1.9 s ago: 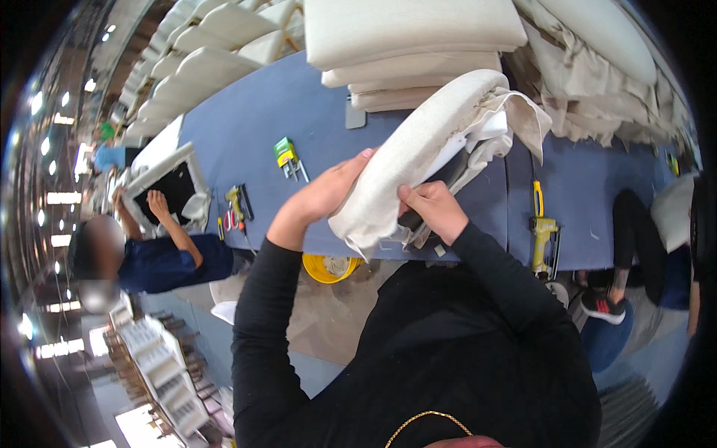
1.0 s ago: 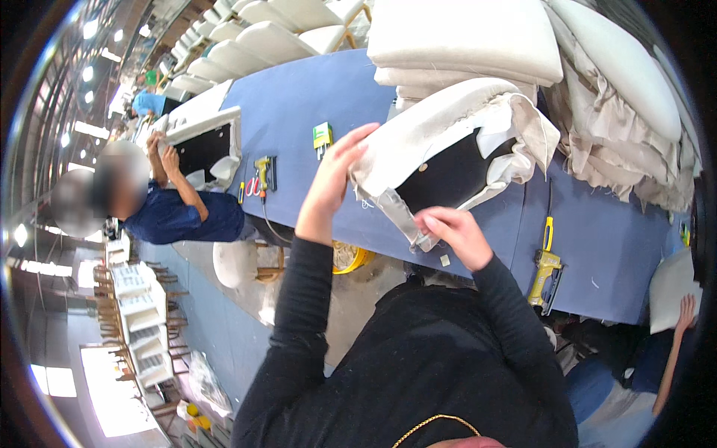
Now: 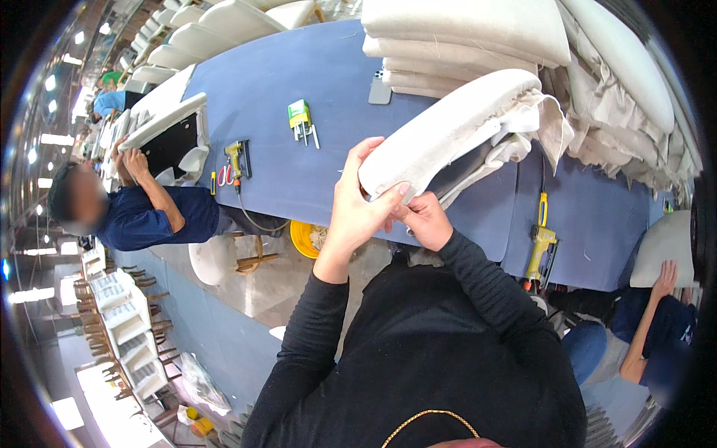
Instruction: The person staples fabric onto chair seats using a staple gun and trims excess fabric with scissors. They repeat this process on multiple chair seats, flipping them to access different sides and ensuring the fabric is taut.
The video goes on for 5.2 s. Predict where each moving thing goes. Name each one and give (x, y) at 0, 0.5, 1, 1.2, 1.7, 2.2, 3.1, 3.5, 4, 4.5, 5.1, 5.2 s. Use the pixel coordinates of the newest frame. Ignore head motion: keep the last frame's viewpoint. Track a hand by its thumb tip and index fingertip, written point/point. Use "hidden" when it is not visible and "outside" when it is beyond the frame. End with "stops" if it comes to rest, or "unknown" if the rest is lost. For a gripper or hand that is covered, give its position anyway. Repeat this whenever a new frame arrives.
cream fabric-covered chair seat with black underside: (459, 137) (483, 183) (444, 137) (440, 132) (445, 135) (448, 136) (466, 150) (499, 204) (510, 237) (509, 235) (507, 230) (502, 217)
yellow pneumatic staple gun: (542, 249) (542, 249) (542, 249) (545, 245) (543, 246) (488, 207) (500, 223) (536, 232) stops
left hand: (404, 186)/(380, 145) (443, 240)/(418, 189) (392, 161)/(372, 129) (382, 153)/(363, 124) (388, 162)/(369, 126) (386, 164)/(367, 128) (413, 217)/(399, 155) (434, 262)/(450, 211) (435, 257)/(457, 222) (436, 247)/(456, 220) (445, 212)/(445, 193) (447, 197)/(444, 190)
right hand: (389, 205)/(383, 220) (431, 254)/(419, 223) (488, 231)/(488, 219) (526, 260)/(540, 245) (536, 258)/(554, 247) (477, 214)/(473, 203) (489, 238)/(499, 219) (565, 224)/(559, 205) (565, 268)/(552, 264) (531, 331)/(515, 311) (569, 302)/(554, 289) (567, 294)/(560, 271)

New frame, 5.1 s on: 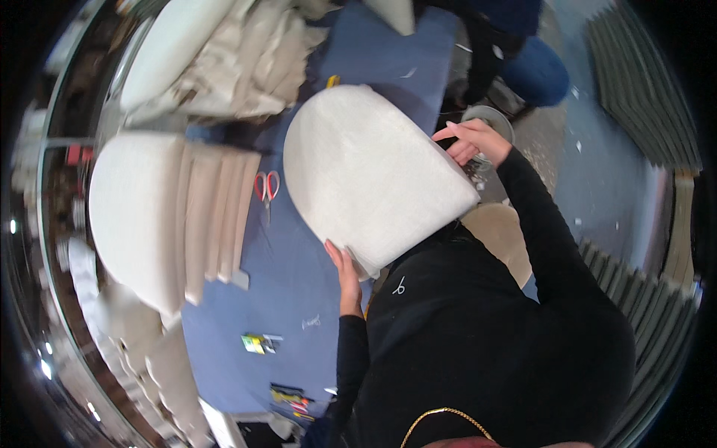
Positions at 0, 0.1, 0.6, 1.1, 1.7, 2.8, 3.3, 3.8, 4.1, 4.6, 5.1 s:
cream fabric-covered chair seat with black underside: (372, 177) (358, 182) (257, 269) (253, 274) (251, 259) (247, 254) (247, 254) (247, 257) stops
yellow pneumatic staple gun: (361, 167) (361, 167) (361, 167) (361, 167) (361, 152) (245, 302) (250, 308) (256, 310) (260, 318) (269, 324) (276, 327)
left hand: (343, 250)/(329, 241) (328, 247)/(326, 240) (256, 319)/(268, 300) (260, 323)/(223, 321) (241, 307)/(214, 299) (244, 311)/(207, 286) (254, 316)/(209, 285) (235, 321)/(222, 307) (240, 324)/(217, 309) (265, 325)/(218, 302) (273, 334)/(221, 304)
right hand: (447, 124)/(433, 138) (420, 157)/(397, 154) (311, 336)/(297, 299) (318, 278)/(310, 267) (372, 164)/(363, 144) (278, 301)/(245, 283) (284, 305)/(248, 289) (287, 308)/(252, 294) (289, 313)/(253, 299) (299, 316)/(260, 303) (305, 322)/(267, 308)

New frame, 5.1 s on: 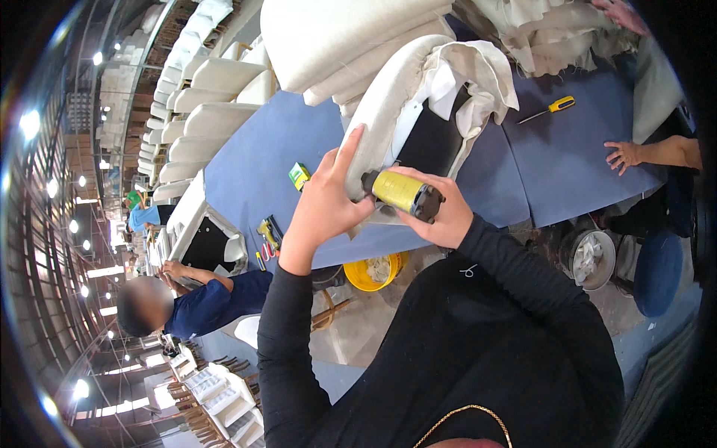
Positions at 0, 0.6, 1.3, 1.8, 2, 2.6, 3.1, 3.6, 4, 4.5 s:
cream fabric-covered chair seat with black underside: (421, 125) (420, 132) (417, 133) (418, 134) (418, 132) (408, 139) (434, 146) (389, 121) (393, 126) (403, 124)
yellow pneumatic staple gun: (401, 193) (401, 211) (400, 217) (399, 222) (395, 222) (533, 175) (484, 159) (535, 178) (538, 179) (434, 175)
left hand: (362, 192)/(360, 126) (359, 195)/(360, 133) (359, 199)/(358, 131) (367, 212)/(359, 131) (368, 212)/(359, 132) (368, 205)/(330, 168) (417, 194)/(365, 139) (348, 125)/(317, 109) (359, 132)/(325, 111) (359, 159)/(323, 126)
right hand: (400, 214)/(390, 171) (403, 228)/(390, 180) (401, 235)/(387, 187) (401, 241)/(386, 192) (398, 242)/(382, 194) (530, 188)/(527, 161) (485, 105)/(475, 73) (540, 185)/(548, 164) (541, 200)/(547, 175) (426, 200)/(418, 180)

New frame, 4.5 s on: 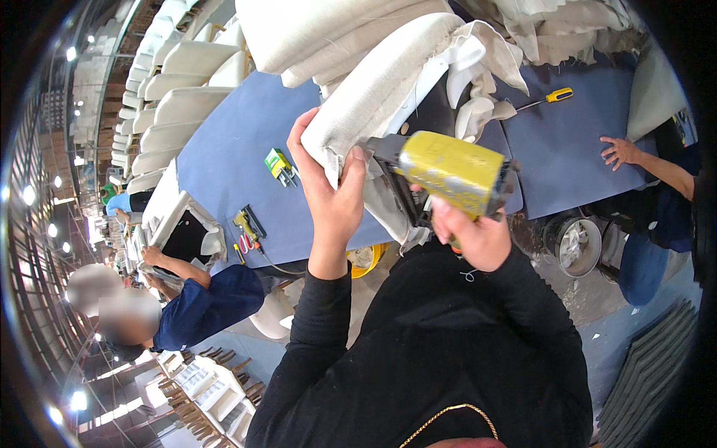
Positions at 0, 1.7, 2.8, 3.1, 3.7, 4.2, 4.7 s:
cream fabric-covered chair seat with black underside: (409, 112) (403, 114) (516, 194) (506, 177) (503, 165) stops
yellow pneumatic staple gun: (446, 174) (402, 198) hidden hidden hidden hidden hidden
left hand: (355, 150)/(312, 112) (346, 188)/(308, 139) (431, 172)/(438, 177) (422, 157)/(422, 164) (461, 172)/(441, 131) (478, 176)/(454, 129) (484, 179)/(459, 131)
right hand: (436, 202)/(425, 177) (391, 229)/(385, 199) (588, 148)/(587, 132) (575, 160)/(571, 145) (582, 226)/(562, 217) (577, 219)/(561, 211) (574, 130)/(557, 127)

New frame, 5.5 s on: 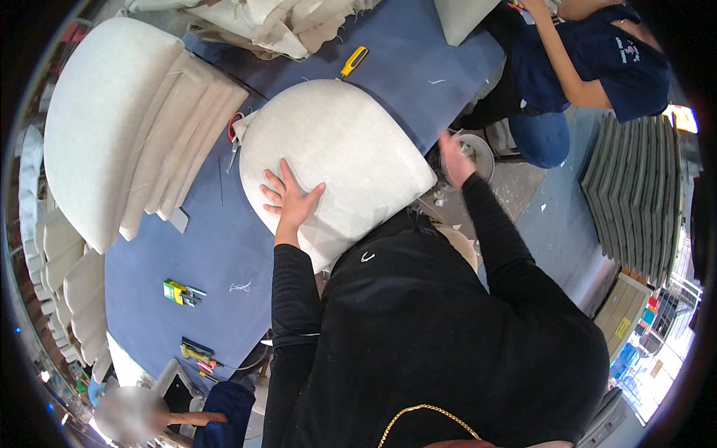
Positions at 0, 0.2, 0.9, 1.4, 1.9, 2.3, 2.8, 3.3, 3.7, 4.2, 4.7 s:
cream fabric-covered chair seat with black underside: (334, 168) (330, 170) (327, 166) (325, 169) (328, 155) (354, 146) (337, 142) (224, 228) (217, 269) (236, 213) (244, 155)
yellow pneumatic staple gun: hidden hidden hidden hidden hidden hidden hidden (362, 139) (369, 133) (383, 126) (325, 112)
left hand: (325, 188)/(281, 163) (309, 197)/(277, 174) (280, 269)/(292, 258) (281, 258)/(296, 243) (270, 232)/(274, 212) (287, 155)/(321, 125) (266, 227)/(241, 173) (227, 279)/(187, 267) (231, 308)/(190, 296) (241, 228)/(189, 199) (225, 107)/(199, 95)
right hand: (452, 145)/(433, 134) (437, 151)/(425, 150) (443, 136)/(438, 135) (424, 141)/(424, 133) (429, 139)/(419, 143) (436, 151)/(420, 148) (419, 120)/(400, 117) (381, 170)/(375, 145) (385, 166)/(375, 133) (383, 136)/(387, 137) (319, 142)/(315, 123)

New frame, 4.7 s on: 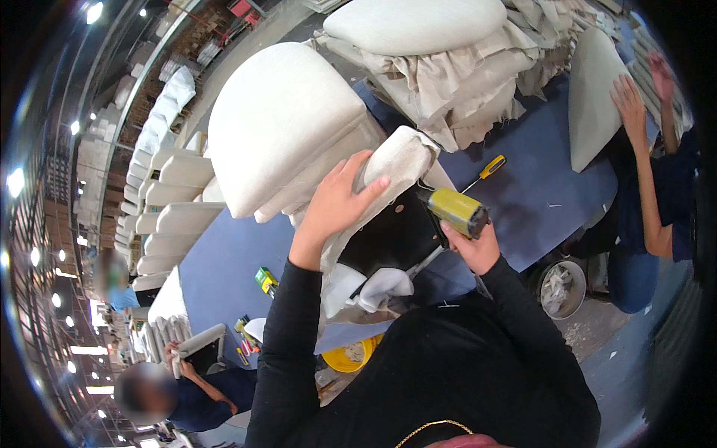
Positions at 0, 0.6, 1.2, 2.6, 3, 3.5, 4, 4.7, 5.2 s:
cream fabric-covered chair seat with black underside: (387, 218) (381, 215) (396, 224) (400, 236) (404, 244) (402, 243) (389, 243) (390, 247) (378, 238)
yellow pneumatic staple gun: (454, 211) (425, 217) (467, 189) (469, 203) (467, 209) (448, 220) (461, 207) (434, 225) (428, 234)
left hand: (387, 181)/(369, 158) (395, 139)/(388, 133) (420, 175)/(412, 131) (421, 165)/(418, 135) (420, 188)/(437, 141) (408, 202)/(436, 144) (404, 188)/(405, 150) (393, 205)/(421, 155) (370, 191)/(371, 163)
right hand: (441, 232)/(444, 216) (417, 232)/(424, 205) (455, 205)/(461, 172) (456, 215)/(463, 180) (454, 222)/(463, 186) (441, 235)/(444, 200) (441, 216)/(450, 179) (422, 238)/(428, 202) (414, 246)/(421, 211)

